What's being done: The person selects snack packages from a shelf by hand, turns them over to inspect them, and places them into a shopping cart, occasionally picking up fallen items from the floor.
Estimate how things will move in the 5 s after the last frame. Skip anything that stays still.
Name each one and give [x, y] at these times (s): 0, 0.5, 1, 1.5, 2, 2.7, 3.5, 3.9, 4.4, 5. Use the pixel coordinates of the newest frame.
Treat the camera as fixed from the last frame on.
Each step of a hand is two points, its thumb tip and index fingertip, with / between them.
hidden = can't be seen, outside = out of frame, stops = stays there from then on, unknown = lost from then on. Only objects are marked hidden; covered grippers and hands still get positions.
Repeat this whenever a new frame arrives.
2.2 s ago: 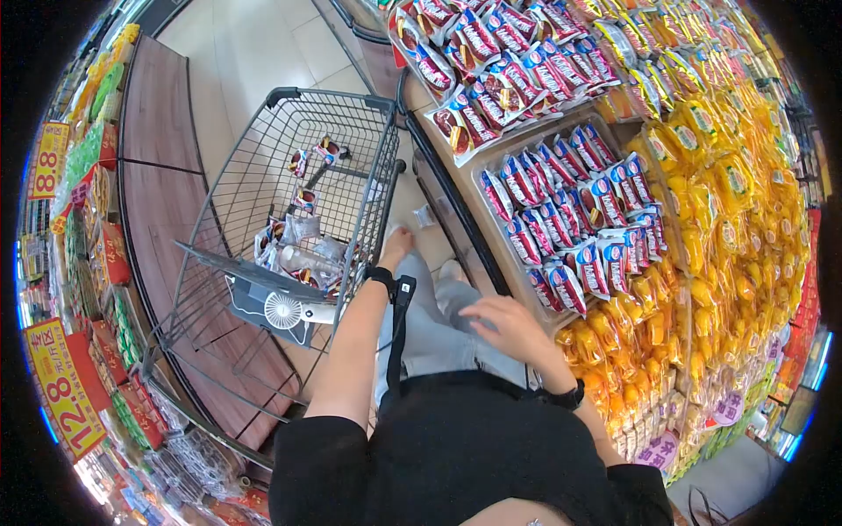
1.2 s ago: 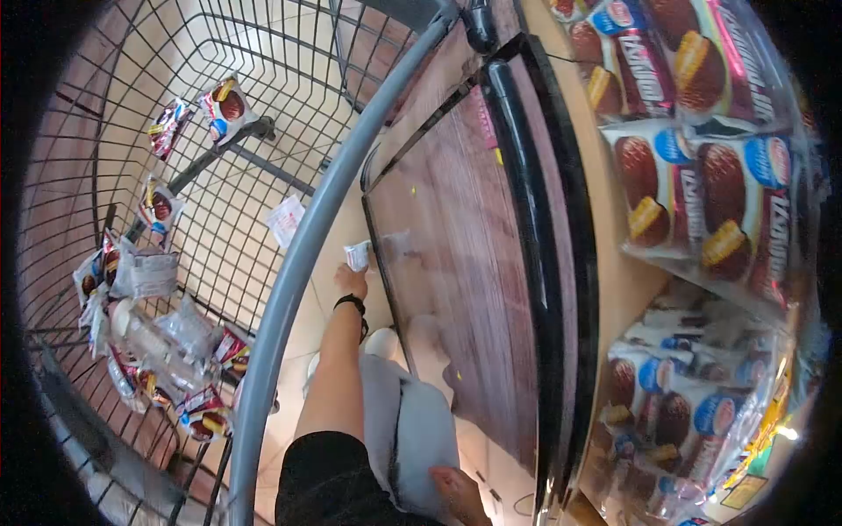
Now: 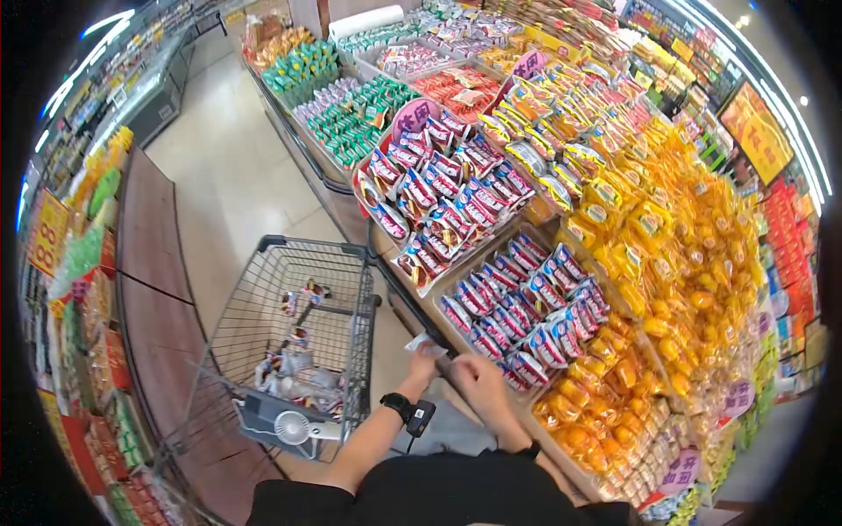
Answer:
chocolate pie packet with white back: [424, 346] [444, 321] [450, 274] [519, 175] [507, 164] [510, 160] [510, 160] [511, 162] [515, 161] [529, 156]
chocolate pie packet with white back: [418, 267] [418, 267] [418, 267] [421, 265] [407, 270] [409, 262] [462, 215] [452, 223] [426, 221] [432, 225]
left hand: [435, 351]/[436, 342] [436, 356]/[444, 340] [427, 284]/[435, 293] [423, 273]/[421, 277] [404, 269]/[399, 265] [401, 258]/[395, 247] [443, 215]/[449, 182] [440, 223]/[436, 190] [416, 221]/[407, 191] [423, 227]/[416, 195]
right hand: [459, 368]/[460, 364] [441, 335]/[453, 300] [450, 289]/[463, 261] [521, 186]/[535, 159] [511, 172]/[513, 152] [519, 169]/[520, 158] [477, 200]/[478, 182] [517, 171]/[522, 160] [514, 178]/[526, 158] [529, 166]/[536, 138]

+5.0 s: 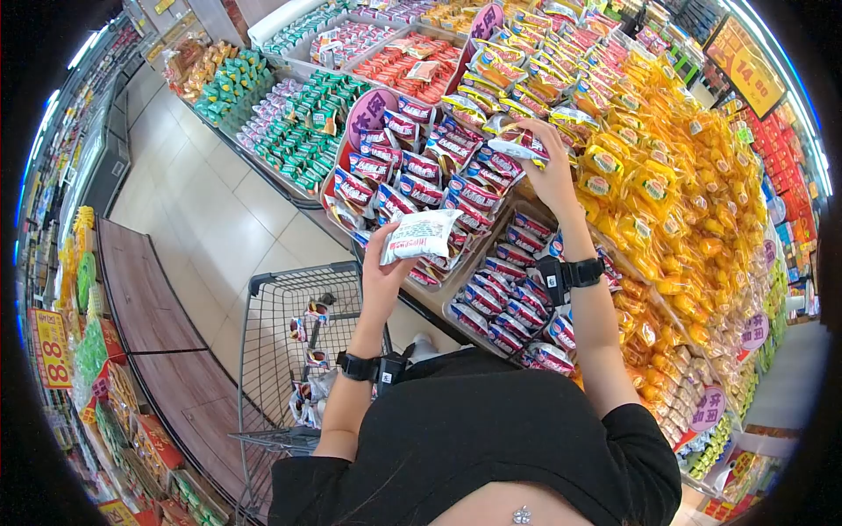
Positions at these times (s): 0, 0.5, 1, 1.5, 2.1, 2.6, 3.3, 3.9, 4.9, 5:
chocolate pie packet with white back: [518, 149] [516, 129] [495, 149] stops
chocolate pie packet with white back: [421, 235] [416, 236] [416, 238] [424, 238] [427, 236] [440, 223] [476, 176] [485, 164] stops
left hand: [415, 259]/[398, 225] [410, 259]/[392, 225] [410, 260]/[391, 226] [418, 258]/[400, 224] [418, 257]/[400, 223] [429, 237]/[425, 227] [452, 244]/[457, 215] [332, 220]/[337, 210] [381, 252]/[352, 233] [376, 256]/[346, 232]
right hand: [519, 158]/[523, 125] [510, 147]/[509, 124] [501, 164]/[499, 146] [505, 154]/[502, 148] [503, 149]/[500, 143] [470, 198]/[454, 189] [481, 193]/[496, 153] [485, 175]/[486, 151] [488, 169]/[485, 157] [473, 187]/[467, 177]

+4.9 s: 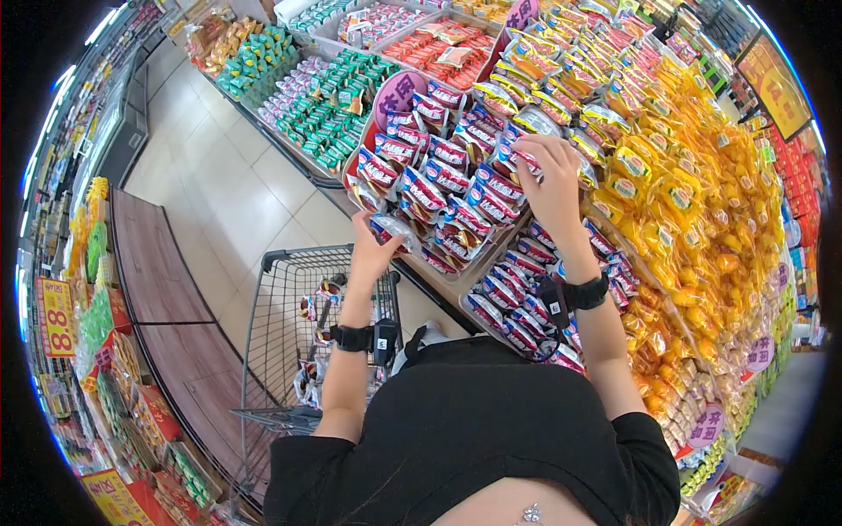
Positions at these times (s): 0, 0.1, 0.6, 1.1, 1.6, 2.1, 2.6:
red, white and blue chocolate pie packet: [393, 233] [393, 236] [469, 187] [498, 171] stops
left hand: [401, 237]/[372, 214] [397, 240]/[367, 213] [457, 225]/[408, 156] [429, 228]/[435, 205] [389, 236]/[396, 221] [380, 303]/[386, 294] [401, 367]/[407, 359]
right hand: [520, 161]/[518, 148] [503, 177]/[499, 167] [473, 218]/[474, 172] [511, 186]/[516, 168] [537, 181]/[549, 154] [653, 307]/[675, 294] unknown

